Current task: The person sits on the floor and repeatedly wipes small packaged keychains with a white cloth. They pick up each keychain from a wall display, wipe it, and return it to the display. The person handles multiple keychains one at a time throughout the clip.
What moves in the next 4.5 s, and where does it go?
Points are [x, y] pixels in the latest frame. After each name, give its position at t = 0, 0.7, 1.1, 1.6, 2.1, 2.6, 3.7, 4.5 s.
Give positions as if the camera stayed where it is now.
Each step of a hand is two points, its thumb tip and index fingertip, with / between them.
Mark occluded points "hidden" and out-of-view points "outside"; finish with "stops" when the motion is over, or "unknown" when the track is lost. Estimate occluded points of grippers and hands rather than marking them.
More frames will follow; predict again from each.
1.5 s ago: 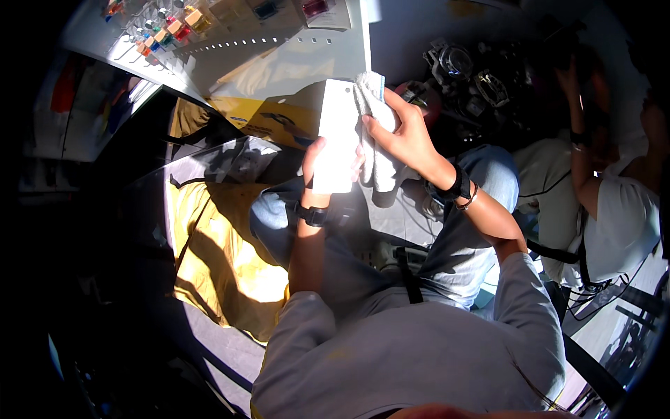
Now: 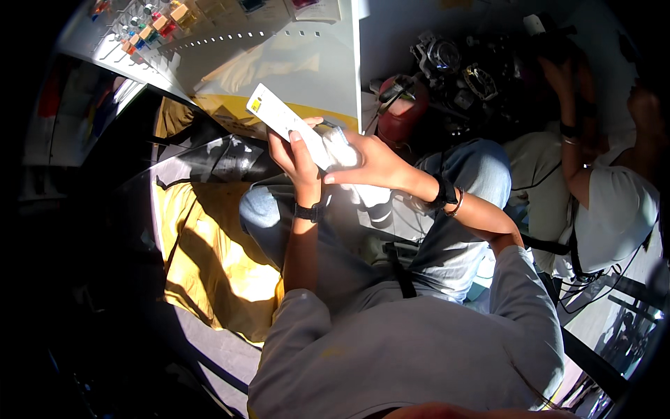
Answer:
white cloth with blue trim: [354, 168] [366, 178] [369, 168] [344, 182] [350, 164] [350, 152] [347, 153] [360, 141]
carded keychain with blue charm: [294, 130] [320, 121] [326, 112] hidden hidden hidden hidden hidden
left hand: [293, 131]/[293, 114] [326, 119]/[317, 110] [360, 134]/[321, 113] [142, 4]/[114, 4] unknown
right hand: [331, 177]/[337, 153] [336, 166]/[341, 161] [347, 148]/[350, 140] [331, 158]/[332, 154] [331, 163]/[331, 150] [332, 152]/[331, 142] [332, 148]/[333, 139] [344, 126]/[344, 117]

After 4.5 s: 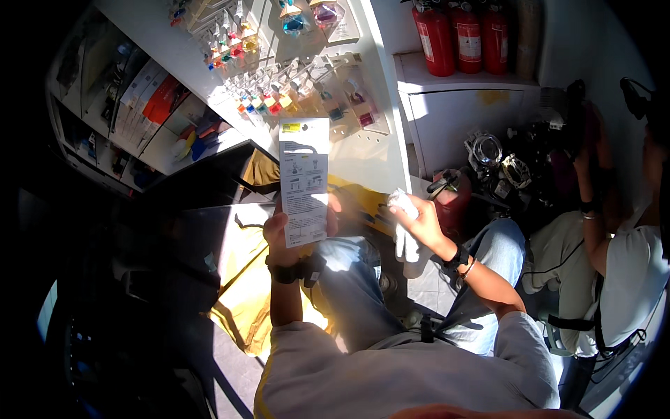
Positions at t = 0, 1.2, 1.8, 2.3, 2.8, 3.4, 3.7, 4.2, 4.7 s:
white cloth with blue trim: [404, 222] [425, 197] [380, 241] [408, 238] [413, 233] [400, 212] [392, 215] [396, 214] [395, 226]
carded keychain with clear charm: [305, 180] [387, 207] [366, 210] [385, 205] [383, 216] [388, 212] [387, 211] [380, 216] [372, 220]
left hand: [273, 212]/[317, 175] [377, 209]/[400, 201] [353, 207]/[378, 201] [397, 215]/[373, 188] [391, 228]/[388, 207] [407, 227]/[399, 212] [406, 227]/[399, 212] [399, 229]/[396, 214] [390, 230]/[387, 208]
right hand: [393, 209]/[394, 202] [418, 190]/[424, 188] [381, 253]/[386, 246] [392, 220]/[398, 226] [396, 217]/[397, 219] [392, 223]/[396, 202] [390, 226]/[394, 211] [392, 220]/[394, 208] [388, 231]/[389, 223]

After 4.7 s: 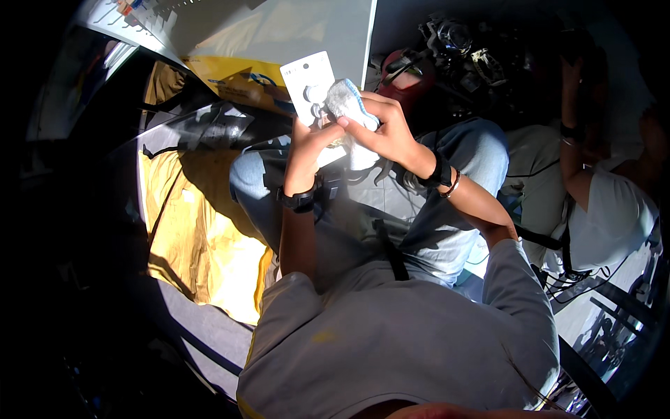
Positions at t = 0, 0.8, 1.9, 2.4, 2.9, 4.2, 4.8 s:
white cloth with blue trim: [352, 115] [361, 110] [362, 105] [346, 140] [330, 135] [344, 138] [328, 133]
carded keychain with clear charm: [317, 108] [318, 107] [309, 104] [315, 104] [295, 104] [298, 102] [301, 103]
left hand: [345, 121]/[336, 90] [284, 87]/[327, 70] [276, 91]/[313, 65] [278, 93]/[328, 74] [264, 100]/[301, 75] [271, 101]/[300, 78] [267, 95]/[319, 76]
right hand: [343, 123]/[342, 111] [348, 120]/[350, 103] [348, 129]/[351, 99] [342, 152]/[345, 139] [335, 152]/[328, 136] [333, 141]/[342, 133] [335, 152]/[340, 135]

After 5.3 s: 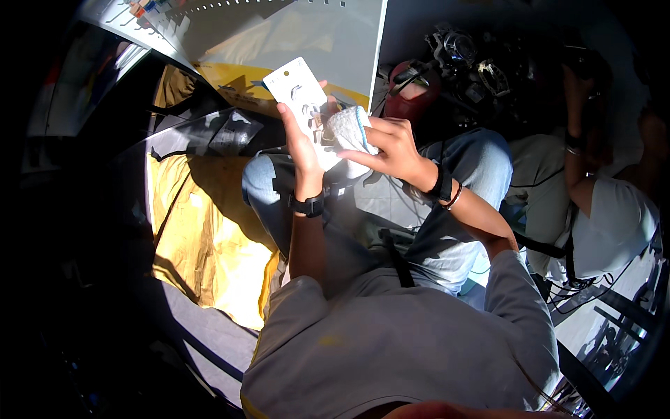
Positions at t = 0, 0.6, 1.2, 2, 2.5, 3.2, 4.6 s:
white cloth with blue trim: [351, 134] [358, 139] [377, 117] [363, 146] [361, 140] [378, 110] [383, 118]
carded keychain with clear charm: [308, 113] [308, 123] [313, 122] [320, 113] [318, 117] [347, 115] [360, 121]
left hand: [271, 104]/[308, 80] [282, 109]/[317, 96] [303, 112]/[316, 88] [308, 111]/[313, 85] [286, 114]/[327, 90] [343, 113]/[352, 98] [376, 136]/[366, 94]
right hand: [350, 147]/[353, 129] [355, 149]/[358, 137] [369, 113]/[374, 101] [346, 146]/[347, 123] [341, 149]/[359, 130] [368, 105]/[372, 89] [367, 117]/[375, 96]

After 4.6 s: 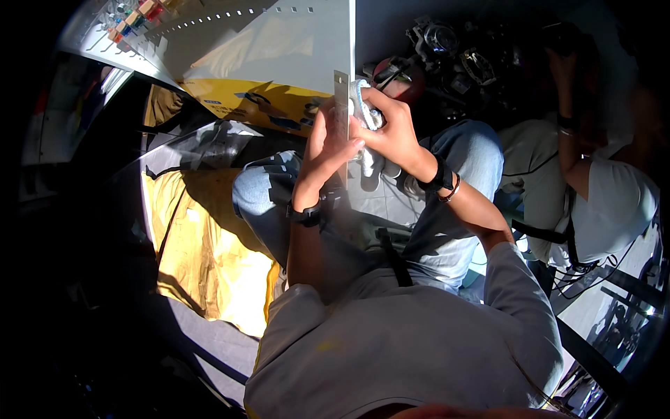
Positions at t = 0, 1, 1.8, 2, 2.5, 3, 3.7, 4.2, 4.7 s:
white cloth with blue trim: [364, 120] [371, 132] [372, 146] [367, 145] [347, 137] [353, 131] [360, 127] [352, 131] [354, 133]
carded keychain with clear charm: [341, 126] [333, 115] [349, 140] [344, 112] hidden hidden hidden hidden hidden
left hand: [359, 139]/[345, 97] [355, 132]/[320, 89] [363, 153]/[351, 129] [340, 137]/[328, 94] unknown
right hand: [348, 121]/[355, 99] [357, 106]/[353, 102] [350, 110]/[349, 117] [357, 86]/[350, 100] [348, 93]/[342, 101] [345, 95]/[340, 103] stops

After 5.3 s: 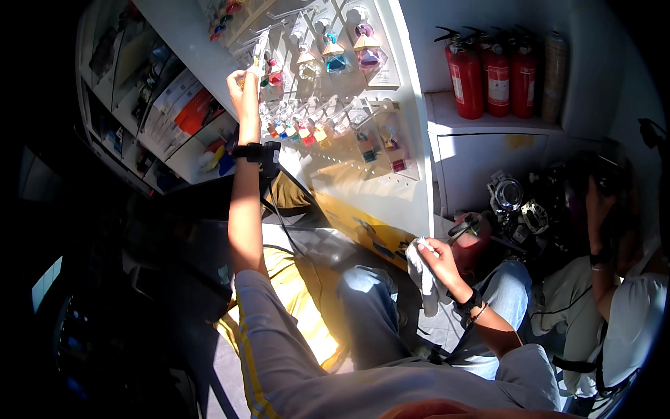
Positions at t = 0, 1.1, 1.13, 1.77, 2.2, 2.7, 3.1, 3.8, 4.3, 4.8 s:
white cloth with blue trim: [422, 270] [423, 267] [423, 265] [427, 251] [432, 249] [422, 253] [413, 254] [413, 257] [405, 268] [412, 272]
carded keychain with yellow charm: [258, 63] [367, 239] [374, 243] [416, 253] [408, 257] [410, 258] [400, 254] [402, 256] [394, 256] [390, 255]
left hand: [251, 74]/[246, 73] [351, 245]/[384, 236] [363, 251]/[395, 240] [419, 267]/[415, 248] [422, 280]/[408, 247] [424, 282]/[414, 253] [417, 277]/[394, 248] [391, 260]/[406, 251] [381, 259]/[403, 250] [373, 257]/[396, 243]
right hand: [419, 247]/[416, 250] [427, 244]/[422, 245] [429, 242]/[424, 243] [410, 267]/[420, 244] [417, 254]/[421, 253] [411, 263]/[419, 247] [406, 264]/[410, 249] [409, 267]/[412, 253] [405, 279]/[403, 273] [409, 276]/[408, 271]

